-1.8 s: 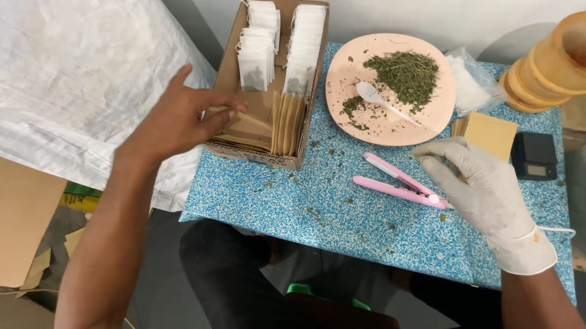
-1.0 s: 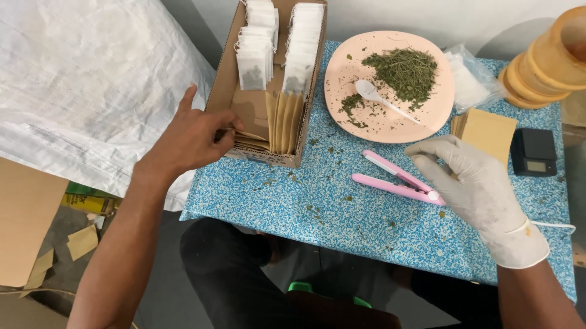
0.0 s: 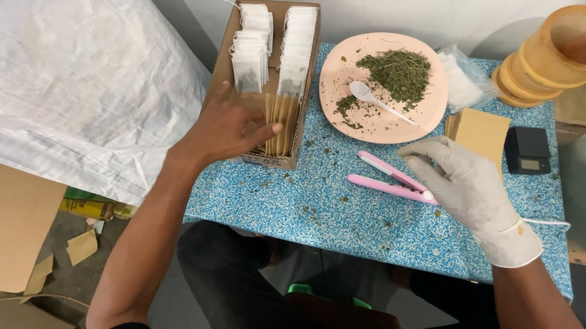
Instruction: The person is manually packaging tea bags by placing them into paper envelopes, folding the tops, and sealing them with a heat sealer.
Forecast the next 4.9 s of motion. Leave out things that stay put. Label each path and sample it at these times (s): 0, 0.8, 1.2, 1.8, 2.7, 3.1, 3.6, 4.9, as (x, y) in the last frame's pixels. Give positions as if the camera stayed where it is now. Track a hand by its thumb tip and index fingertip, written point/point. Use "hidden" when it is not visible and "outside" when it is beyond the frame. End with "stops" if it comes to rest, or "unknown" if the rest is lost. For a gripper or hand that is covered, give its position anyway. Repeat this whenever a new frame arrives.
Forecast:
white tea bag: (289, 82) (289, 82) (289, 82) (289, 82) (289, 82) (289, 82) (287, 67) (408, 151)
left hand: (281, 126)/(251, 143) (291, 130)/(267, 145) (284, 113)/(264, 137) (353, 180)/(337, 185) (264, 93)/(257, 89) (291, 99)/(275, 95) (279, 86)/(274, 87) (376, 180)/(385, 177)
right hand: (410, 164)/(404, 156) (410, 164)/(403, 156) (410, 163)/(405, 154) (410, 161)/(411, 158) (400, 164)/(403, 158) (401, 163)/(403, 158) (401, 165)/(403, 160) (418, 156)/(407, 143)

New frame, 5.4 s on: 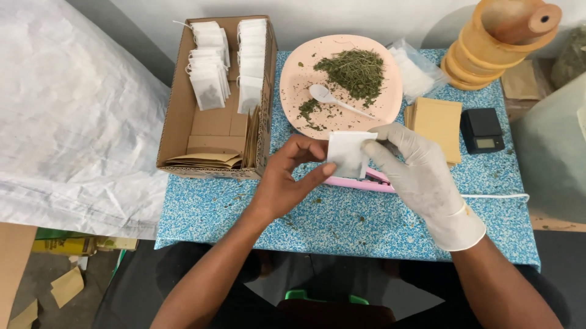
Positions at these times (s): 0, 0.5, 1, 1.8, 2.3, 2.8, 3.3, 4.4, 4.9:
pink heat sealer: (372, 181) (372, 181) (372, 181) (364, 178) (369, 173) (389, 162) (362, 164) (357, 165) (353, 167)
white tea bag: (350, 154) (339, 160) (330, 159) (314, 150) (310, 146) (317, 156) (322, 167) (327, 160) (329, 161)
left hand: (330, 167)/(318, 159) (334, 168)/(334, 135) (320, 157)/(318, 129) (306, 150)/(305, 119) (304, 154)/(302, 114) (315, 164)/(310, 117) (324, 172)/(323, 126) (329, 177)/(328, 136) (326, 177)/(328, 140)
right hand: (368, 147)/(365, 143) (353, 150)/(353, 149) (340, 159)/(340, 152) (356, 198)/(369, 165) (363, 186)/(367, 165) (396, 181)/(381, 151) (370, 180)/(356, 153) (367, 180)/(355, 155) (355, 181)/(355, 157)

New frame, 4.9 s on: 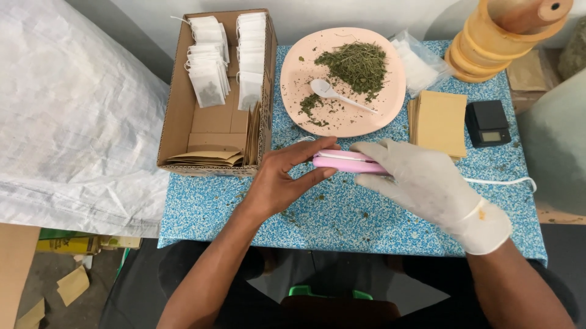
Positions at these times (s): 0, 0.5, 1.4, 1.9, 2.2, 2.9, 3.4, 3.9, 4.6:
pink heat sealer: (357, 163) (352, 160) (355, 149) (348, 149) (349, 147) (349, 147) (348, 148) (348, 151) (351, 159)
left hand: (330, 173)/(332, 136) (328, 171)/(329, 127) (327, 161)/(315, 140) (324, 158)/(325, 160) (329, 160)/(326, 157) (327, 160)/(327, 157) (326, 162)/(326, 161) (326, 158)/(327, 159) (330, 166)/(331, 139)
right hand: (359, 177)/(359, 153) (354, 172)/(351, 154) (353, 158)/(349, 139) (349, 157)/(338, 154) (352, 155)/(339, 154) (353, 154)/(340, 157) (351, 155)/(340, 160) (346, 159)/(341, 148) (355, 166)/(345, 149)

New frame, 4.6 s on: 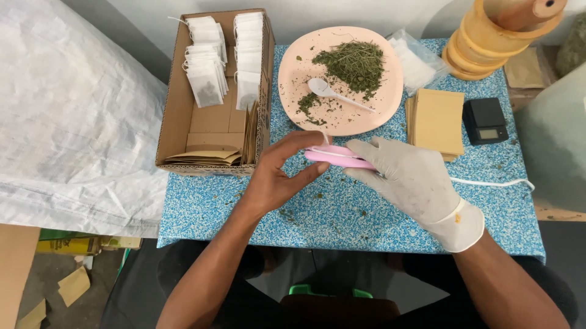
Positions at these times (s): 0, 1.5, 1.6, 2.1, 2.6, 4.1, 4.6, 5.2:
white tea bag: (326, 154) (324, 162) (324, 161) (329, 157) (332, 147) (329, 168) stops
left hand: (326, 166)/(327, 138) (326, 168)/(333, 169) (324, 165)/(330, 169) (313, 161)/(318, 162) (316, 165)/(309, 118) (325, 169)/(328, 130) (326, 170)/(329, 131) (317, 157)/(324, 128)

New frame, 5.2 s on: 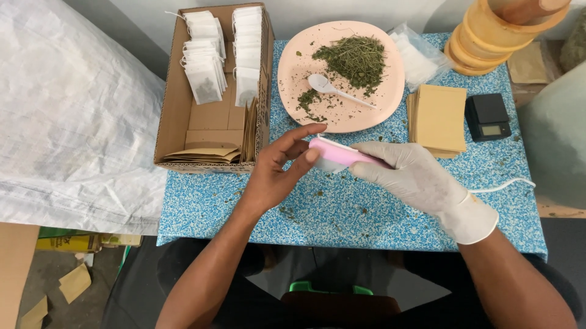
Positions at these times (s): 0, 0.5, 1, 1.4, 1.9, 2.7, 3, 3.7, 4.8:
left hand: (317, 155)/(323, 125) (324, 166)/(324, 125) (324, 164)/(317, 114) (323, 157)/(331, 141) (320, 160)/(329, 158) (325, 165)/(331, 158) (322, 165)/(328, 156) (325, 165)/(331, 158) (327, 162)/(331, 154)
right hand: (349, 164)/(347, 147) (348, 160)/(341, 152) (349, 156)/(342, 155) (351, 156)/(351, 142) (353, 162)/(353, 138) (350, 161)/(347, 137) (350, 162)/(348, 137) (350, 162)/(348, 138) (354, 161)/(353, 132)

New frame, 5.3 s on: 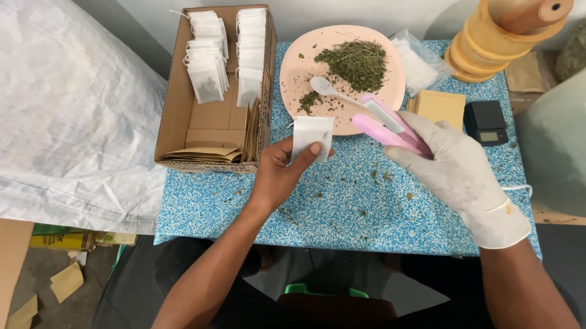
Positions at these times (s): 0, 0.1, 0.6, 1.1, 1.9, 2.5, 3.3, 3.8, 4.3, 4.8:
pink heat sealer: (394, 131) (392, 139) (368, 166) (366, 169) (377, 176) stops
white tea bag: (312, 139) (311, 138) (308, 137) (309, 137) (311, 139) (311, 139) (311, 140) (311, 140) (310, 139) (322, 151)
empty brown paper envelope: (440, 111) (440, 111) (440, 111) (440, 111) (440, 111) (443, 122) (445, 131) (442, 110) (427, 110) (371, 126)
left hand: (318, 149)/(326, 143) (317, 148)/(323, 141) (318, 144)/(321, 140) (318, 144)/(321, 140) (320, 148)/(323, 144) (316, 150)/(322, 143) (316, 150)/(323, 145) (315, 151)/(322, 144) (314, 150)/(321, 145) (324, 165)/(331, 147)
right hand: (390, 153)/(395, 114) (388, 160)/(389, 124) (366, 184)/(368, 151) (360, 187)/(363, 153) (372, 164)/(379, 141) (430, 161)/(435, 137) (432, 162)/(443, 153) (466, 121)/(467, 116) (460, 106)/(448, 111) (416, 116)/(404, 116)

